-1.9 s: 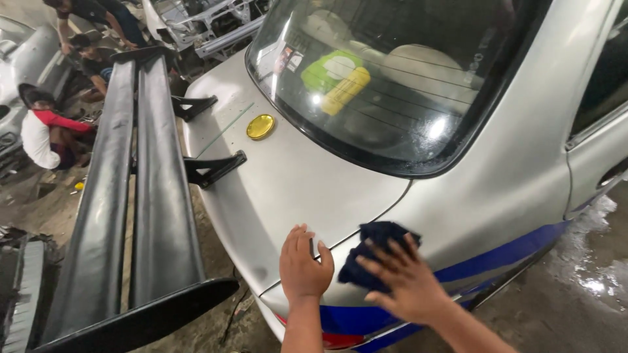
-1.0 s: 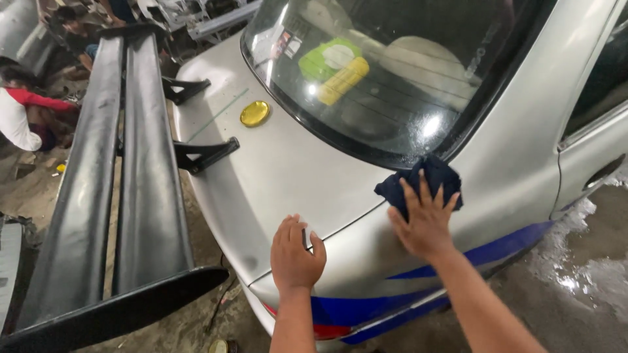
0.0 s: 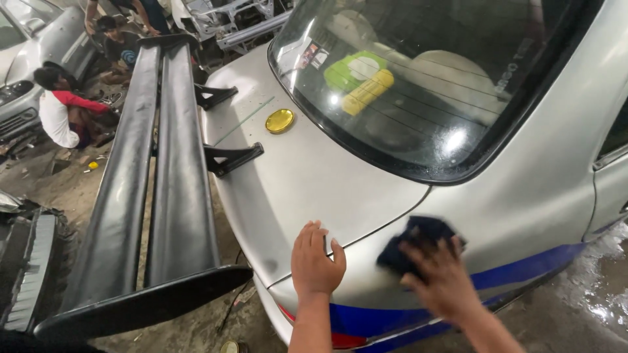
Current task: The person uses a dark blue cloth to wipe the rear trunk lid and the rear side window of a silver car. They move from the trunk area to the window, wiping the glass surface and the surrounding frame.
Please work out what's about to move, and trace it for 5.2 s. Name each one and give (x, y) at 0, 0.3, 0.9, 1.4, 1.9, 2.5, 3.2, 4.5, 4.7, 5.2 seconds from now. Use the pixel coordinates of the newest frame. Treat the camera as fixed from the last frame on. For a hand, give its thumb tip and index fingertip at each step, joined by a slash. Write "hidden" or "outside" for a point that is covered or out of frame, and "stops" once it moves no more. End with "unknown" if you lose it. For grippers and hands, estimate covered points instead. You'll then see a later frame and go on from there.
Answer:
dark blue cloth: (420, 247) (411, 215) (453, 186) (404, 209) (448, 189) (544, 100) (480, 173) (515, 77) (427, 154) (511, 120)
left hand: (332, 242)/(327, 233) (331, 241)/(327, 233) (333, 242)/(327, 234) (333, 242)/(328, 232) (424, 222)/(425, 203) (554, 121)/(536, 110) (462, 189)/(456, 191) (412, 172)/(414, 175) (408, 172)/(410, 179) (412, 175)/(414, 182)
right hand: (404, 279)/(403, 246) (385, 245)/(389, 212) (430, 199)/(432, 179) (384, 237)/(384, 205) (420, 225)/(428, 194) (534, 139)/(522, 122) (482, 210)/(464, 187) (482, 96)/(494, 65) (415, 180)/(406, 165) (495, 143)/(482, 112)

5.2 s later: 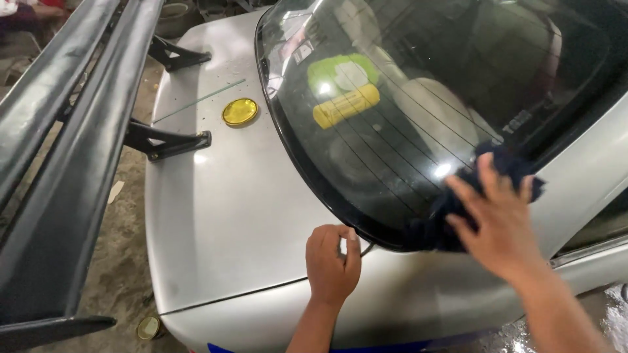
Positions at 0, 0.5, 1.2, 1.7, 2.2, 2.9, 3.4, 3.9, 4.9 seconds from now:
dark blue cloth: (477, 199) (371, 208) (289, 155) (326, 232) (423, 115) (363, 196) (309, 182) (364, 265) (582, 111)
left hand: (349, 233)/(351, 241) (342, 232)/(340, 231) (303, 230)/(288, 227) (299, 237)/(292, 230) (304, 239)/(300, 237) (298, 239)/(298, 238) (294, 238)/(281, 226) (348, 268)/(315, 237) (574, 132)/(557, 76)
right hand: (453, 218)/(449, 179) (359, 223)/(341, 196) (276, 153)/(269, 139) (323, 238)/(314, 212) (415, 124)/(400, 99) (353, 207)/(355, 178) (307, 189)/(297, 172) (382, 276)/(392, 239) (587, 140)/outside

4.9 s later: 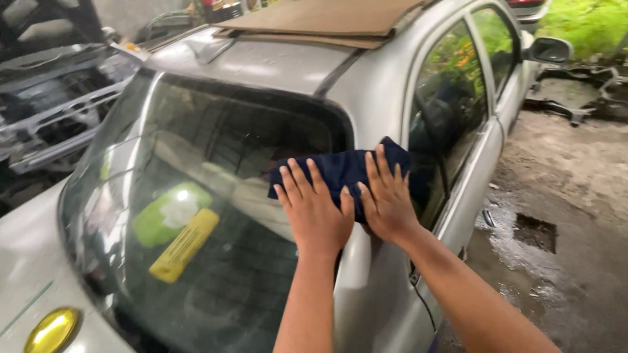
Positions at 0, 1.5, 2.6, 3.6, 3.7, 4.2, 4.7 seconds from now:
dark blue cloth: (341, 175) (396, 216) (398, 136) (398, 154) (402, 158) (381, 120) (400, 146)
left hand: (345, 193)/(308, 163) (414, 234)/(395, 212) (382, 122)/(363, 97) (384, 130)/(379, 112) (384, 130)/(379, 116) (373, 139)/(372, 119) (378, 141)/(380, 127)
right hand: (361, 188)/(365, 156) (406, 230)/(400, 200) (412, 148)/(413, 126) (399, 184)/(387, 155) (405, 186)/(394, 164) (378, 142)/(367, 99) (404, 157)/(403, 125)

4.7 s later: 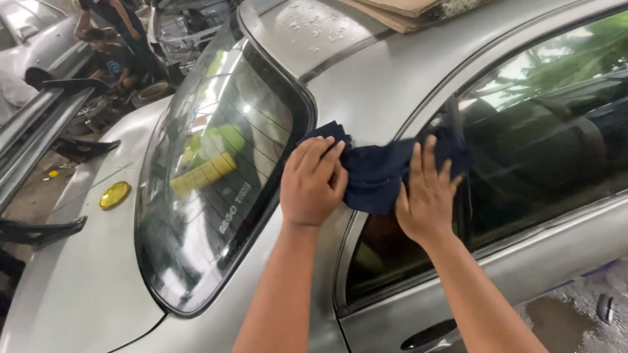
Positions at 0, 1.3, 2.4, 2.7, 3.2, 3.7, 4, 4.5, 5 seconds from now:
dark blue cloth: (381, 172) (351, 100) (358, 140) (343, 180) (355, 190) (397, 145) (396, 154) (410, 210) (402, 225)
left hand: (334, 158)/(343, 142) (328, 150)/(312, 134) (322, 169)/(305, 139) (305, 203)/(293, 172) (335, 211)/(322, 173) (387, 166)/(376, 126) (385, 169)/(367, 131) (410, 223)/(410, 171) (409, 231)/(411, 176)
right hand: (401, 184)/(415, 147) (321, 100)/(320, 70) (333, 149)/(338, 114) (326, 185)/(335, 153) (359, 197)/(375, 164) (391, 160)/(407, 117) (393, 174)/(407, 133) (412, 249)/(422, 216) (409, 282)/(417, 273)

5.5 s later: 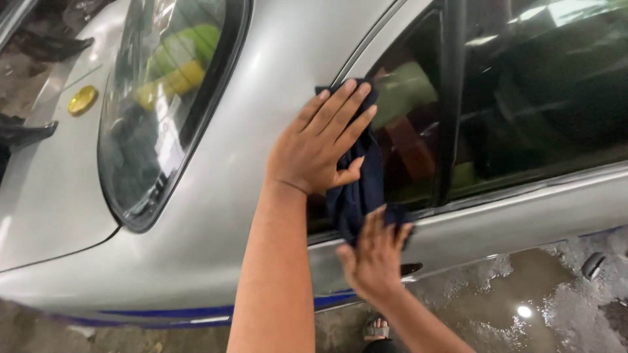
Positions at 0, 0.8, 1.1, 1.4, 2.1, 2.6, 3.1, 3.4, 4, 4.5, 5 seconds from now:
dark blue cloth: (361, 176) (361, 101) (360, 147) (386, 128) (574, 93) (591, 102) outside (598, 73) (627, 22) outside (605, 68)
left hand: (361, 156)/(376, 105) (329, 94)/(281, 57) (354, 115)/(313, 62) (359, 110)/(314, 63) (541, 107)/(529, 62) (538, 121)/(518, 80) (600, 81)/(576, 28) (544, 110)/(515, 62) (613, 52)/(574, 4) (568, 93)/(571, 51) (597, 104)/(585, 28)
right hand: (341, 251)/(371, 212) (356, 135)/(388, 76) (367, 196)/(381, 157) (397, 162)/(418, 119) (570, 121)/(596, 54) (608, 127)/(621, 72) (622, 96)/outside outside outside outside (564, 110)/(595, 51)

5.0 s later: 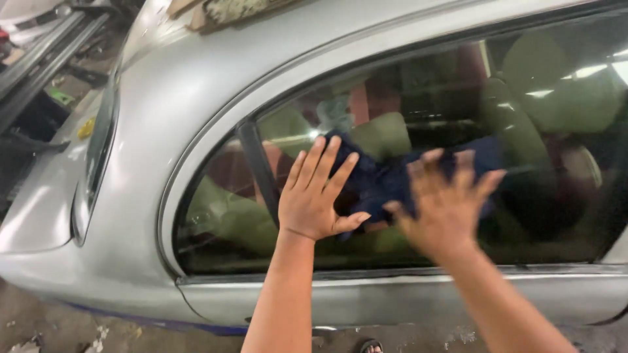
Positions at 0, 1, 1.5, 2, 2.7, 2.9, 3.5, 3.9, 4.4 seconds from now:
dark blue cloth: (402, 181) (407, 119) (343, 124) (405, 107) (412, 97) (372, 108) (417, 108) (409, 130) (371, 136)
left hand: (372, 215)/(356, 153) (339, 144)/(315, 79) (330, 147)/(295, 80) (333, 153)/(303, 81) (338, 159)/(294, 88) (336, 168)/(290, 90) (327, 145)/(313, 101) (303, 139)/(315, 105) (287, 131)/(273, 131)
right hand: (398, 205)/(410, 161) (382, 123)/(414, 74) (312, 149)/(312, 96) (388, 98)/(438, 52) (407, 83)/(454, 44) (336, 109)/(372, 65) (395, 111)/(465, 54) (440, 158)/(448, 99) (427, 181)/(420, 145)

